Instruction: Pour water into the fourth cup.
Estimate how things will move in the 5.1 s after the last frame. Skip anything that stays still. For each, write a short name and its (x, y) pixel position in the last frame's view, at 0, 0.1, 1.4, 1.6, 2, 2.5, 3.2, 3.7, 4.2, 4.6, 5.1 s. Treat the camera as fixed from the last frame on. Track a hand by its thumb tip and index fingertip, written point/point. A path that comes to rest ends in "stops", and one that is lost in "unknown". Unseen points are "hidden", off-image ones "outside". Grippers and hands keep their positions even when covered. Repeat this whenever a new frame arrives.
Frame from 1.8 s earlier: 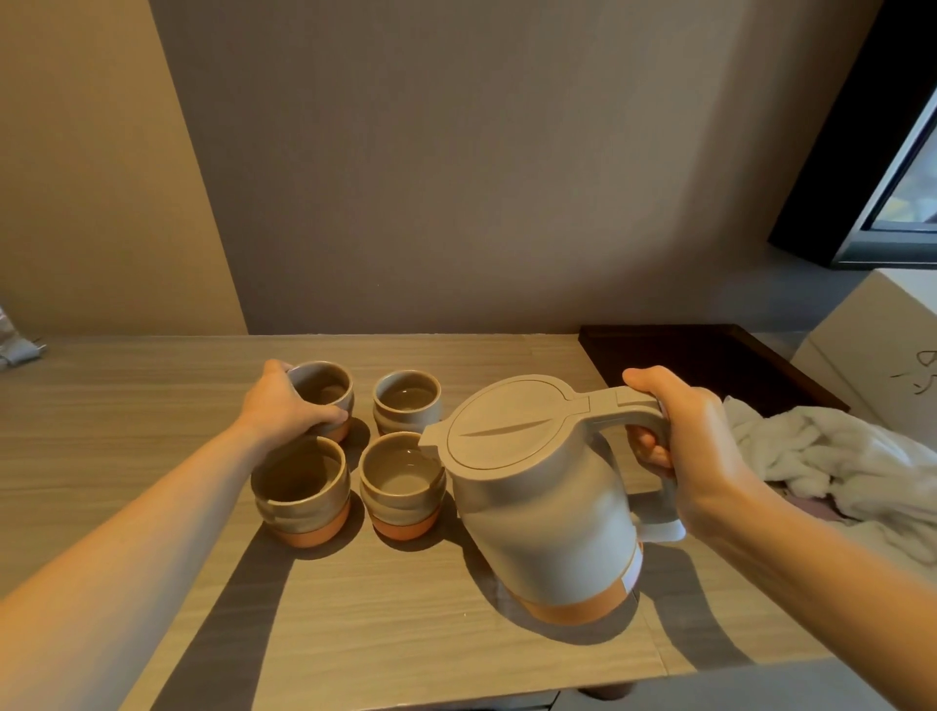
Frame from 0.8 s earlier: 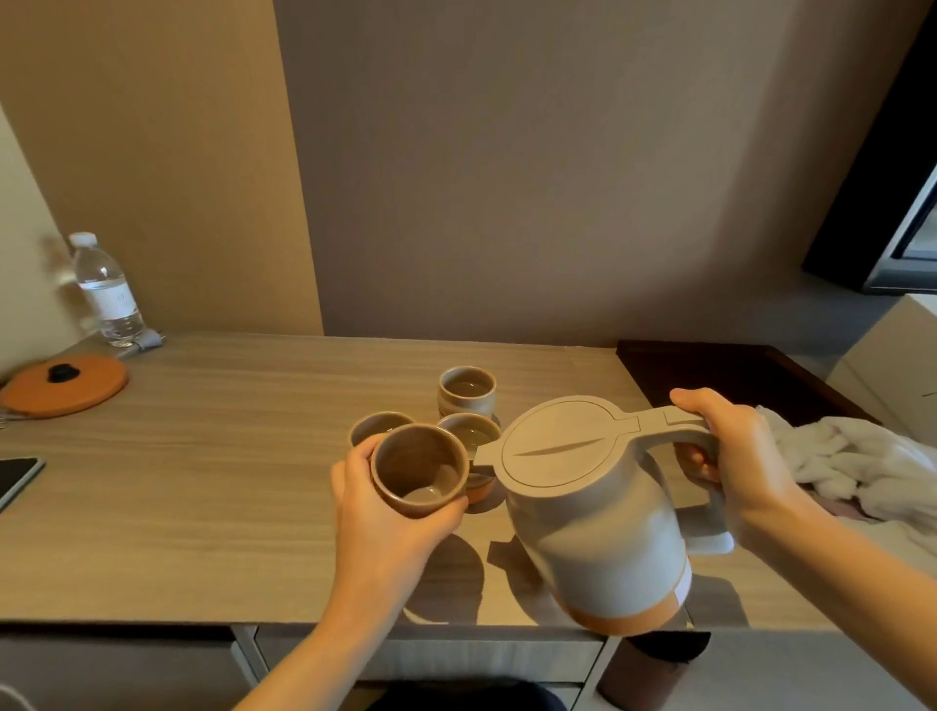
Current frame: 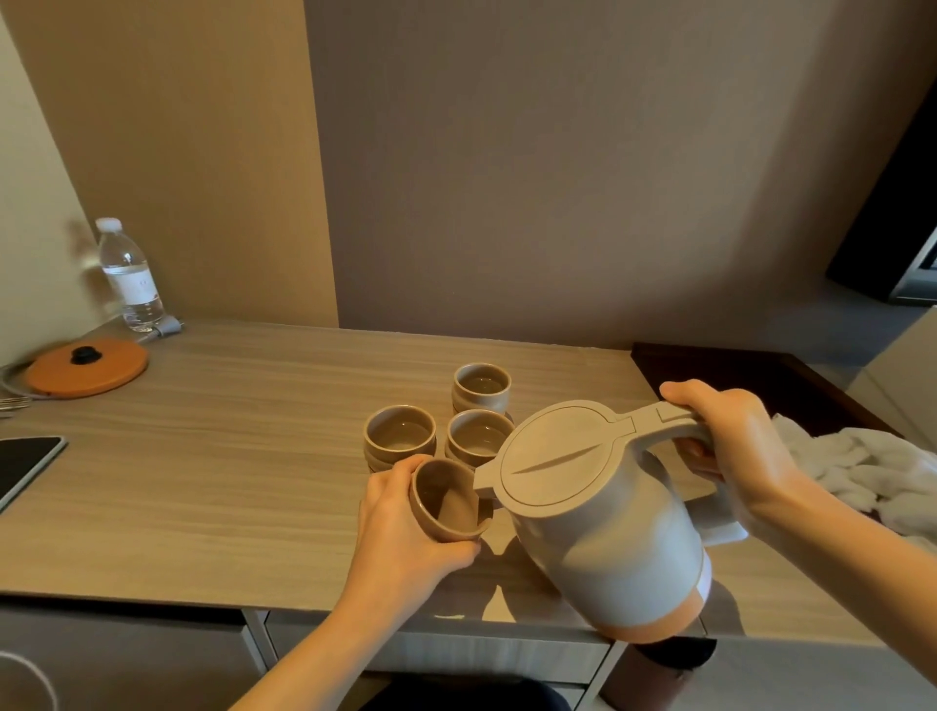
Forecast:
grey kettle with orange base: (608, 522) (605, 522) (600, 520) (595, 519) (588, 518) (586, 520) (588, 525) (590, 521) (598, 515) stops
left hand: (488, 550)/(442, 461) (486, 546)/(440, 458) (492, 560)/(457, 471) (491, 561)/(454, 473) (488, 557)/(449, 470) (485, 560)/(450, 470) (489, 562)/(449, 473) (489, 566)/(450, 475) (498, 566)/(458, 478) stops
right hand: (659, 385)/(659, 443) (655, 385)/(653, 443) (590, 375)/(630, 430) (577, 373)/(616, 427) (568, 368)/(604, 422) (561, 373)/(596, 423) (558, 377)/(597, 435) (553, 372)/(598, 422) (555, 366)/(602, 413) stops

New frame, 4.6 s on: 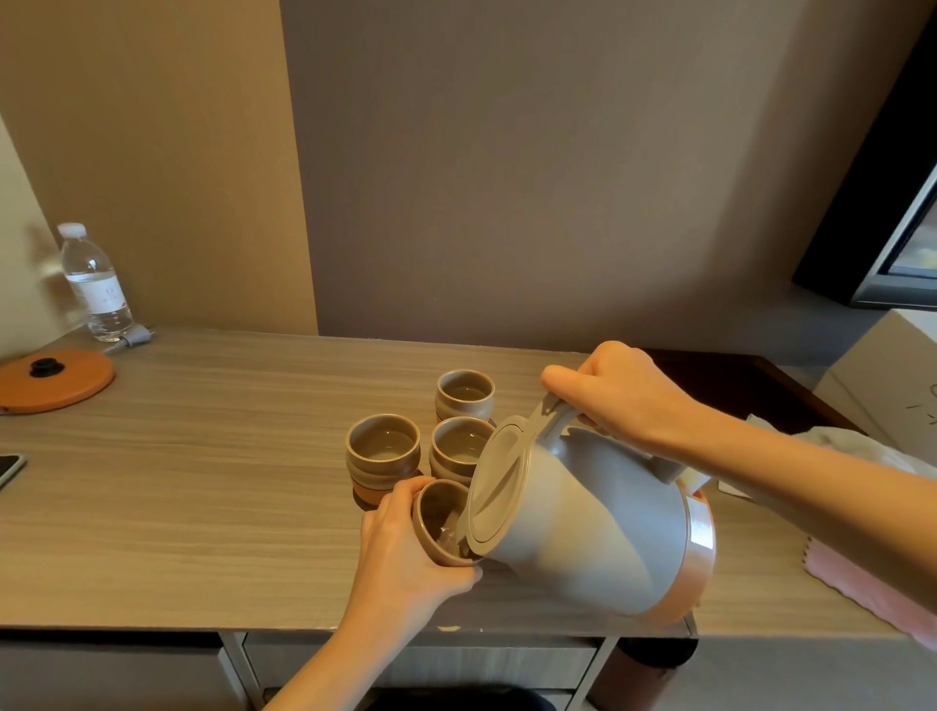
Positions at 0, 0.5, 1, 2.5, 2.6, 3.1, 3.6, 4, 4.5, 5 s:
grey kettle with orange base: (591, 519) (590, 520) (591, 516) (595, 500) (595, 498) (589, 495) (589, 497) (594, 491) (601, 463) (599, 424)
grey ceramic cup with orange base: (439, 526) (441, 531) (439, 528) (444, 523) (444, 524) (446, 526) (443, 528) (446, 516) (447, 454) (422, 371)
left hand: (493, 578)/(451, 490) (490, 577)/(448, 493) (491, 579)/(448, 489) (495, 569)/(442, 489) (497, 570)/(442, 488) (498, 565)/(443, 489) (495, 553)/(432, 483) (496, 535)/(429, 462) (484, 473)/(431, 407) (452, 374)/(398, 333)
right hand: (540, 371)/(589, 415) (538, 372)/(585, 419) (535, 371)/(590, 412) (525, 365)/(591, 391) (523, 364)/(590, 392) (530, 362)/(592, 392) (566, 354)/(613, 399) (612, 347)/(653, 394) (669, 319)/(686, 369) (685, 309)/(669, 346)

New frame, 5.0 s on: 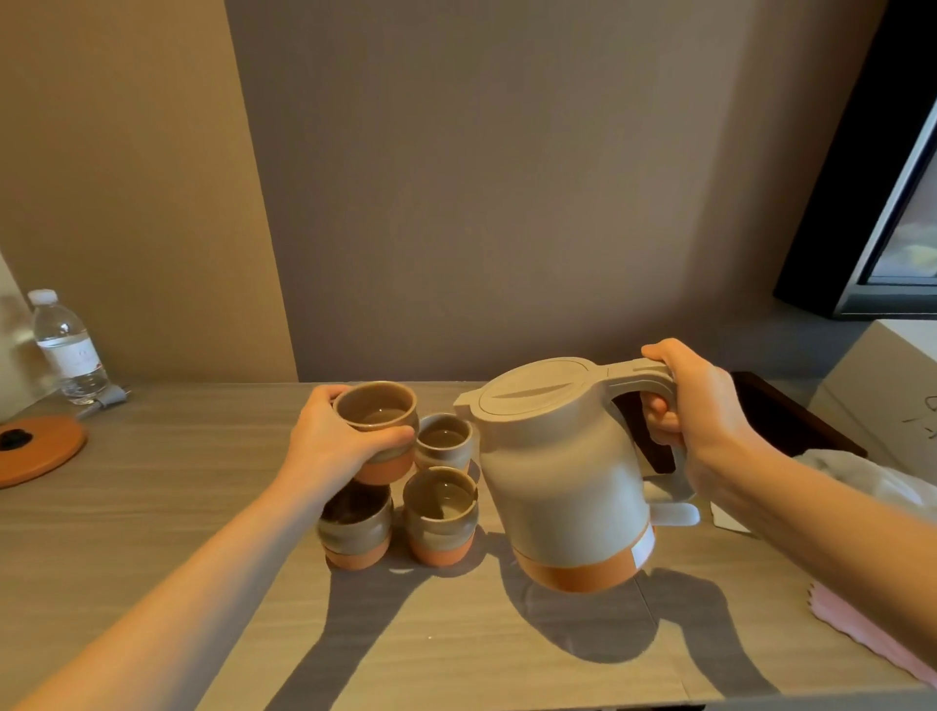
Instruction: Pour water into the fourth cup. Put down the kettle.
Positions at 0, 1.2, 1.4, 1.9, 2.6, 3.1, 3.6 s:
grey kettle with orange base: (565, 476) (542, 471) (540, 472) (546, 476) (584, 496) (576, 470) (563, 468)
left hand: (414, 428)/(360, 388) (391, 449)/(347, 418) (392, 450)/(348, 416) (387, 363)/(339, 333) (581, 476)/(541, 429) (617, 469)/(528, 412) (606, 467)/(523, 418)
right hand: (644, 350)/(630, 390) (602, 361)/(587, 397) (603, 364)/(588, 399) (620, 364)/(608, 404) (688, 389)/(676, 432) (660, 380)/(649, 416) (642, 397)/(641, 426)

